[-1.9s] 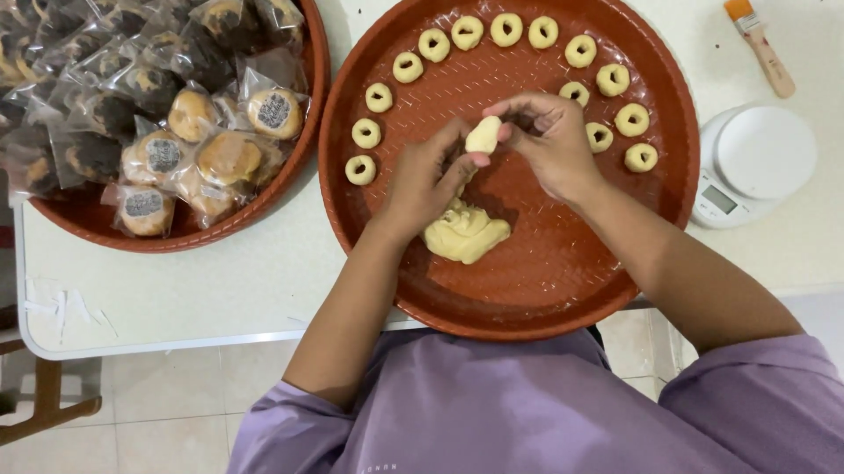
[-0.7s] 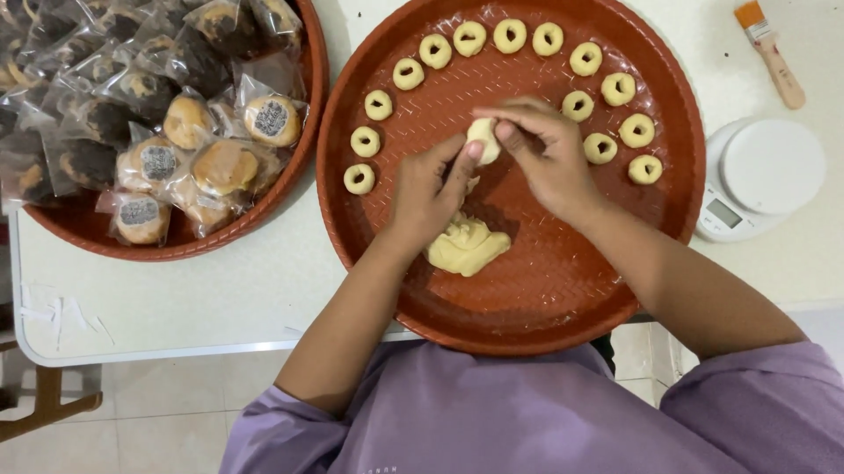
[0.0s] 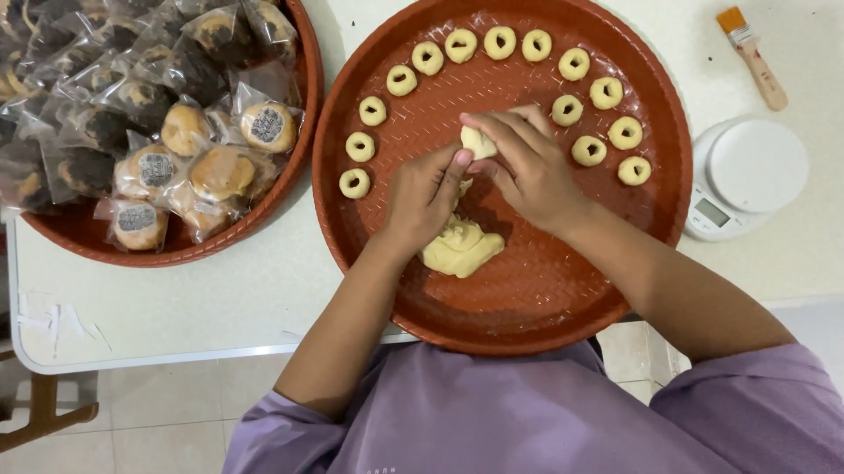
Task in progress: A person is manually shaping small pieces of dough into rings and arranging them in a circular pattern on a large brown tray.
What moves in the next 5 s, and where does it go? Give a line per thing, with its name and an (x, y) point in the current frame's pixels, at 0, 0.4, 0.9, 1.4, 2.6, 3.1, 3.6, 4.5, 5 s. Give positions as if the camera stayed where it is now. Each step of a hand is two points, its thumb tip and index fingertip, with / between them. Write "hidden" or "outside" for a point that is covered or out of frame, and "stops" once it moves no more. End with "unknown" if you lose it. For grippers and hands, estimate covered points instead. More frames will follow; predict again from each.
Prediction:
small piece of pale yellow dough: (477, 142) (490, 149) (473, 156) (475, 167) (464, 148) (463, 154) (462, 160) (461, 171) (431, 146)
left hand: (465, 152)/(470, 177) (459, 158)/(451, 189) (464, 155)/(475, 162) (462, 151)/(479, 173) (466, 152)/(481, 145) (486, 157)/(487, 146) (464, 147)/(476, 167) (476, 167)/(475, 181) (432, 147)/(445, 157)
right hand: (466, 164)/(467, 118) (493, 143)/(478, 139) (462, 168)/(474, 132) (455, 190)/(463, 136) (467, 160)/(473, 127) (471, 156)/(469, 145) (465, 167)/(461, 141) (477, 155)/(482, 169) (513, 110)/(516, 116)

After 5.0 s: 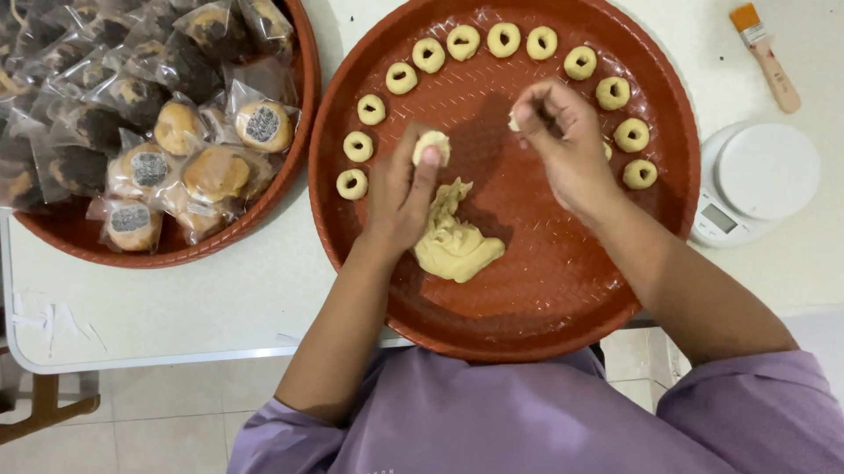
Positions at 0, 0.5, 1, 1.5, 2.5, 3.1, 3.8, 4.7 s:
small piece of pale yellow dough: (431, 149) (444, 137) (466, 160) (467, 152) (483, 163) (473, 150) stops
tiny scrap of dough: (514, 122) (444, 226) hidden hidden hidden hidden hidden hidden
left hand: (432, 151)/(445, 160) (458, 153)/(443, 135) (491, 183)/(454, 162) (469, 152)/(465, 160) (467, 151)/(469, 182) (468, 149)/(466, 169) (461, 136)/(466, 166) (478, 157)/(473, 147)
right hand: (516, 111)/(519, 116) (446, 228)/(449, 219) (465, 171)/(467, 141) (467, 161)/(464, 135) (485, 145)/(488, 136) (462, 168)/(467, 125) (462, 162)/(466, 121) (465, 172)/(473, 122)

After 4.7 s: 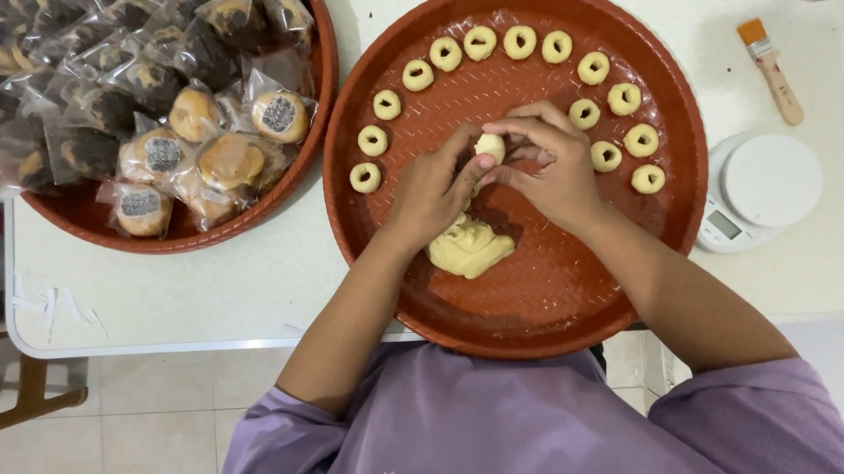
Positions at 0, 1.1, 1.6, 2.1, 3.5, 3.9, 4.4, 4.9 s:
small piece of pale yellow dough: (489, 149) (486, 151) (487, 153) (484, 160) (500, 145) (493, 151) (488, 147) (502, 134)
left hand: (496, 156)/(489, 147) (473, 140)/(481, 159) (481, 143)/(488, 161) (477, 143)/(479, 155) (480, 150)/(488, 164) (474, 144)/(486, 168) (475, 144)/(485, 164) (475, 149)/(483, 130)
right hand: (481, 171)/(490, 122) (474, 170)/(482, 125) (472, 174)/(484, 128) (473, 177)/(485, 128) (485, 160)/(501, 115) (476, 171)/(494, 125) (482, 166)/(495, 118) (502, 153)/(513, 105)

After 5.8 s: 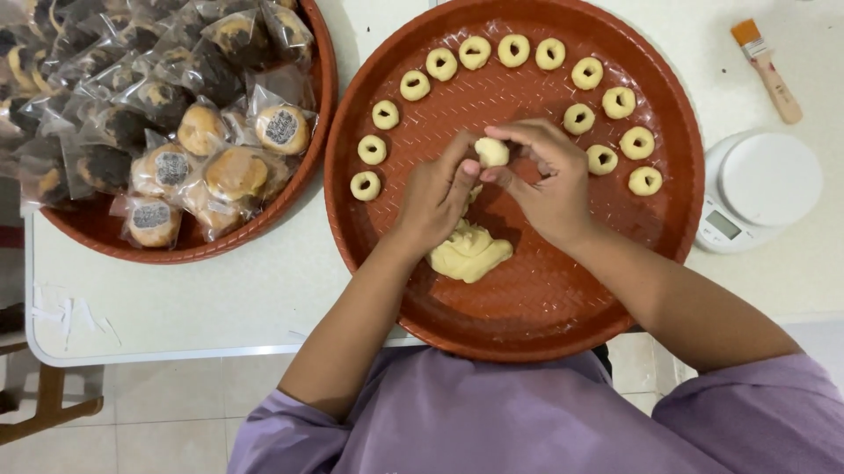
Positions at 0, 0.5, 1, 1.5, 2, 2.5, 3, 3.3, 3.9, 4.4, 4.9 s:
left hand: (475, 158)/(487, 160) (467, 147)/(479, 171) (479, 155)/(490, 166) (484, 162)/(494, 167) (465, 149)/(481, 176) (465, 156)/(478, 170) (472, 160)/(491, 155) (473, 159)/(486, 177) (467, 151)/(488, 160) (490, 158)/(483, 145) (490, 159)/(481, 142)
right hand: (481, 167)/(491, 129) (469, 179)/(487, 122) (475, 180)/(491, 135) (482, 172)/(498, 127) (475, 169)/(489, 125) (465, 185)/(486, 127) (477, 164)/(482, 130) (484, 161)/(485, 132) (478, 170)/(485, 138) (490, 159)/(484, 126) (494, 154)/(486, 126)

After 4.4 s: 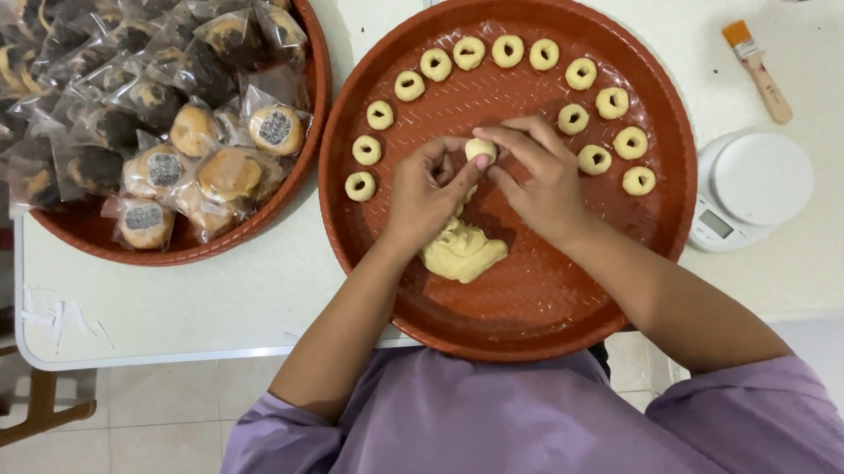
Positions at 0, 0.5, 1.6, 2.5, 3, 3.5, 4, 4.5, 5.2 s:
small piece of pale yellow dough: (480, 151) (478, 147) (458, 161) (471, 153) (479, 152) (484, 159) (483, 166) (485, 166) (479, 151)
left hand: (484, 160)/(476, 148) (484, 161)/(475, 145) (463, 166)/(469, 161) (477, 162)/(474, 150) (480, 164)/(484, 160) (481, 168)/(485, 167) (478, 174)/(485, 166) (467, 169)/(480, 172) (453, 153)/(473, 156)
right hand: (484, 161)/(478, 129) (488, 156)/(480, 129) (474, 166)/(484, 121) (476, 160)/(475, 147) (483, 149)/(473, 156) (485, 160)/(474, 172) (508, 147)/(478, 168) (509, 154)/(485, 169) (498, 152)/(485, 142)

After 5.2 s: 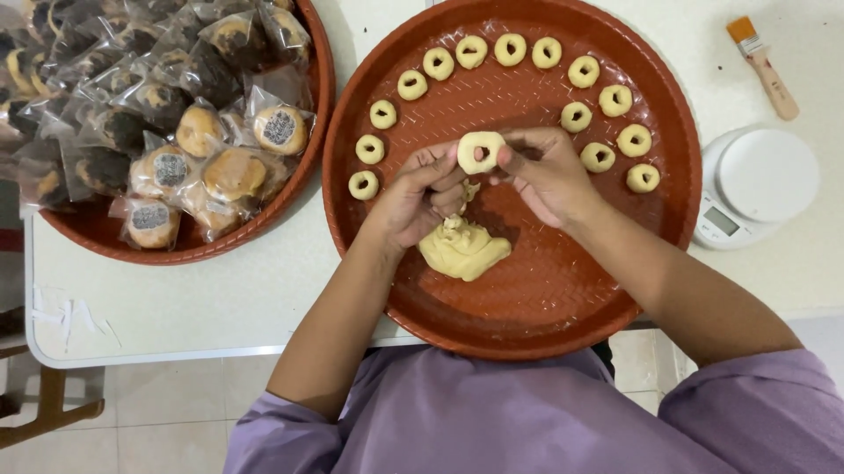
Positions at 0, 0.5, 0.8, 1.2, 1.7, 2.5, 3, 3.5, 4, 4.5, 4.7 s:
left hand: (455, 154)/(476, 157) (472, 152)/(485, 159) (474, 156)/(480, 163) (470, 152)/(475, 162) (462, 142)/(463, 166) (463, 146)/(479, 150) (483, 148)/(483, 143) (482, 161)/(476, 147) (480, 154)/(483, 147) (481, 160)/(486, 162) (491, 162)/(495, 163)
right hand: (500, 152)/(488, 143) (471, 169)/(487, 121) (463, 173)/(473, 129) (466, 171)/(471, 138) (467, 176)/(471, 133) (471, 168)/(481, 124) (489, 142)/(485, 116) (490, 139)/(483, 122) (490, 139)/(476, 147) (488, 149)/(482, 163) (498, 150)/(488, 161)

